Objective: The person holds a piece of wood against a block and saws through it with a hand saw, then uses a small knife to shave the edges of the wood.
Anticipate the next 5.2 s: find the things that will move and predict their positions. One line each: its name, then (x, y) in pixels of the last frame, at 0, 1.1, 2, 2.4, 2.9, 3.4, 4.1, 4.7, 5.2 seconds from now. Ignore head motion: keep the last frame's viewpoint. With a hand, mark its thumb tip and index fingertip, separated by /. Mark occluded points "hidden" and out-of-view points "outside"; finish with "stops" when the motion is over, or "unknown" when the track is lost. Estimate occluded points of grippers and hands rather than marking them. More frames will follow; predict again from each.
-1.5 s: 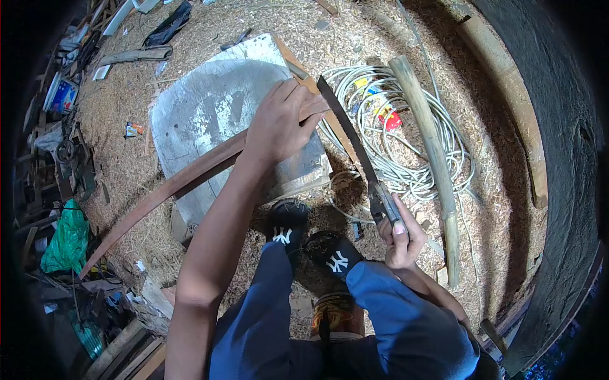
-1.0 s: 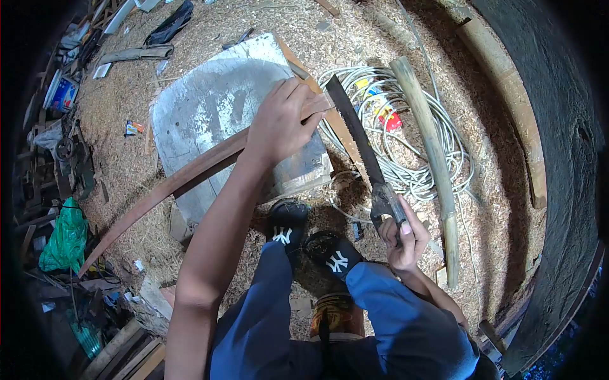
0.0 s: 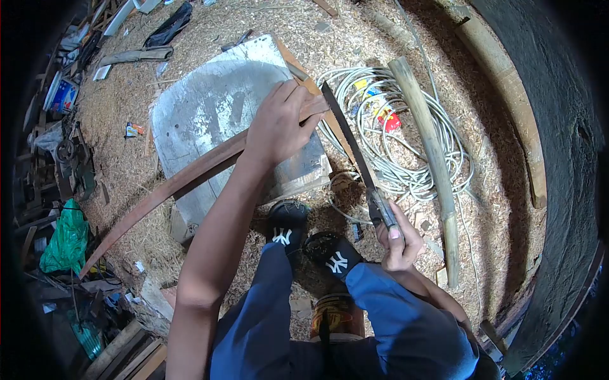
hand saw: (360, 157) (355, 162) (354, 159) (347, 131) (347, 131) (348, 133) (357, 155) (348, 133) (350, 138)
right hand: (392, 227)/(390, 200) (385, 224)/(380, 197) (380, 215)/(376, 186) (376, 191)/(373, 162) (374, 191)/(372, 162) (374, 195)/(372, 163) (388, 219)/(383, 190) (378, 188)/(373, 162) (378, 192)/(377, 166)

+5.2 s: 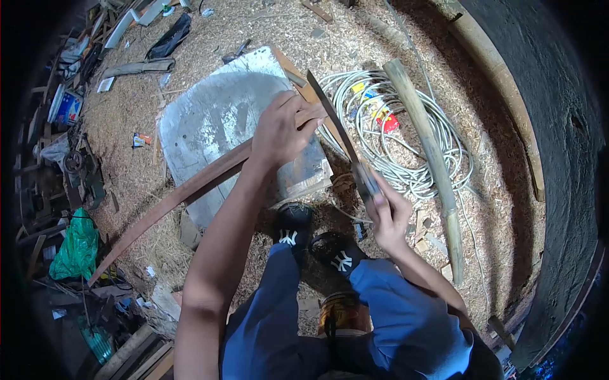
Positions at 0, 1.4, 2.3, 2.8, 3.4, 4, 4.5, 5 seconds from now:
hand saw: (346, 142) (355, 161) (355, 157) (353, 161) (350, 159) (337, 123) stops
right hand: (375, 191)/(373, 168) (386, 215)/(381, 192) (386, 211)/(382, 186) (381, 212)/(376, 188) (380, 212)/(375, 187) (364, 169)/(361, 147) (361, 171)/(357, 146) (363, 177)/(361, 153)

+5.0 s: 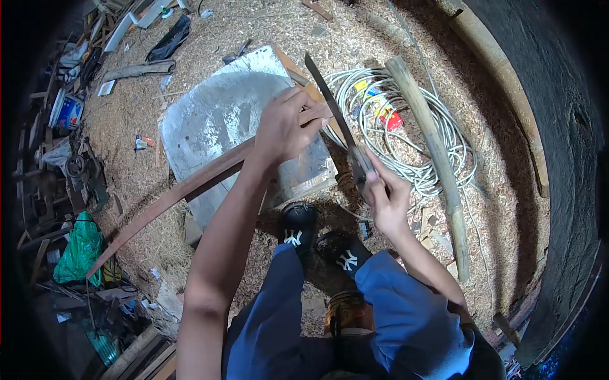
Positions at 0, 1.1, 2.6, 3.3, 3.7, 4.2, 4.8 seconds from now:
hand saw: (344, 124) (340, 122) (343, 127) (354, 151) (338, 120) (337, 116) (346, 132)
right hand: (368, 175)/(366, 152) (366, 172)/(364, 150) (365, 177)/(364, 153) (378, 197)/(376, 174) (363, 167)/(361, 146) (360, 161)/(357, 140) (370, 178)/(367, 155)

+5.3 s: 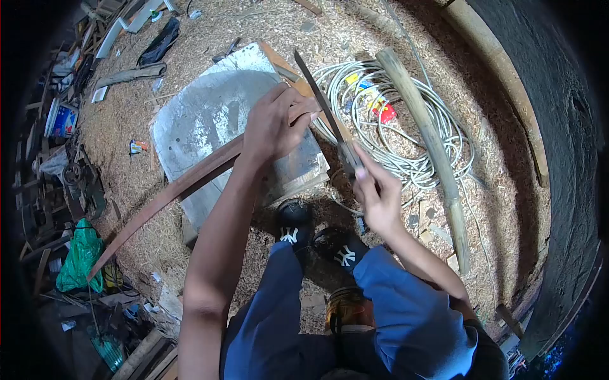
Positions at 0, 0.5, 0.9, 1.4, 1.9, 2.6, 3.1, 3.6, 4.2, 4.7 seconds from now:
hand saw: (332, 122) (333, 121) (335, 123) (335, 127) (343, 143) (327, 110) (328, 111) (330, 116) (329, 114) (328, 111)
right hand: (358, 170)/(356, 146) (360, 167)/(356, 145) (363, 168)/(359, 144) (364, 173)/(360, 151) (371, 187)/(367, 164) (353, 152)/(349, 131) (352, 154)/(350, 134) (355, 159)/(354, 137) (352, 156)/(352, 134) (352, 152)/(351, 130)

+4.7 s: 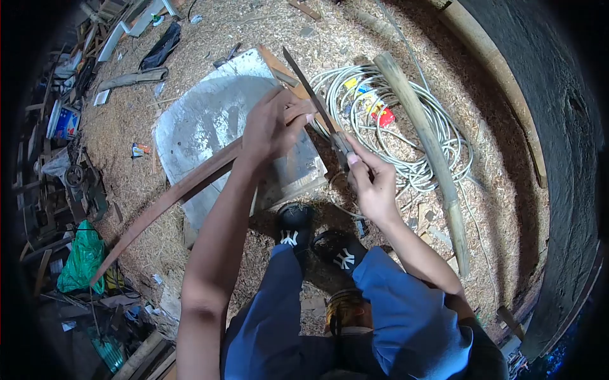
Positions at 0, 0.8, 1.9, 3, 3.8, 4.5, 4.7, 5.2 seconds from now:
hand saw: (325, 116) (330, 128) (341, 143) (341, 148) (337, 137) (335, 135) (350, 164) (351, 165)
long reddish-brown wood strip: (189, 181) (189, 182) (196, 194) (190, 187) stops
left hand: (311, 117)/(304, 105) (291, 89)/(285, 102) (286, 88)/(282, 100) (295, 90)/(289, 97) (298, 89)/(286, 98) stops
right hand: (349, 156)/(348, 135) (354, 173)/(351, 150) (365, 186)/(363, 163) (365, 190)/(361, 170) (360, 176)/(358, 155) (359, 175)/(358, 156) (374, 206)/(371, 185) (375, 207)/(372, 185)

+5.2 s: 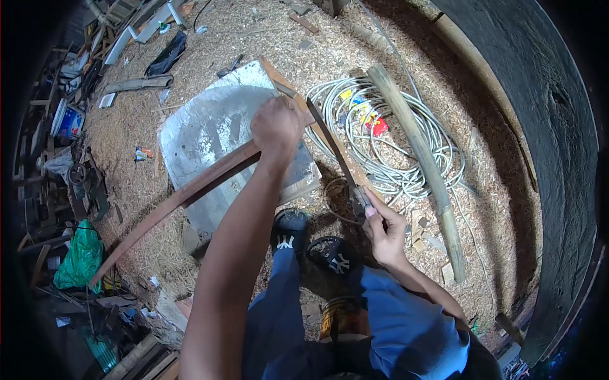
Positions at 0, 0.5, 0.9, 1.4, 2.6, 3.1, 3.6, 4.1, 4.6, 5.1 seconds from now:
hand saw: (344, 169) (342, 166) (334, 152) (332, 147) (347, 174) (347, 173) (347, 173) (344, 170) stops
right hand: (366, 208)/(364, 188) (364, 205)/(362, 184) (358, 196)/(356, 177) (354, 188)/(353, 168) (365, 217)/(363, 198) (369, 214)/(366, 196) (366, 216)/(364, 196) (365, 211)/(363, 189) (361, 209)/(359, 191) (361, 205)/(360, 185)

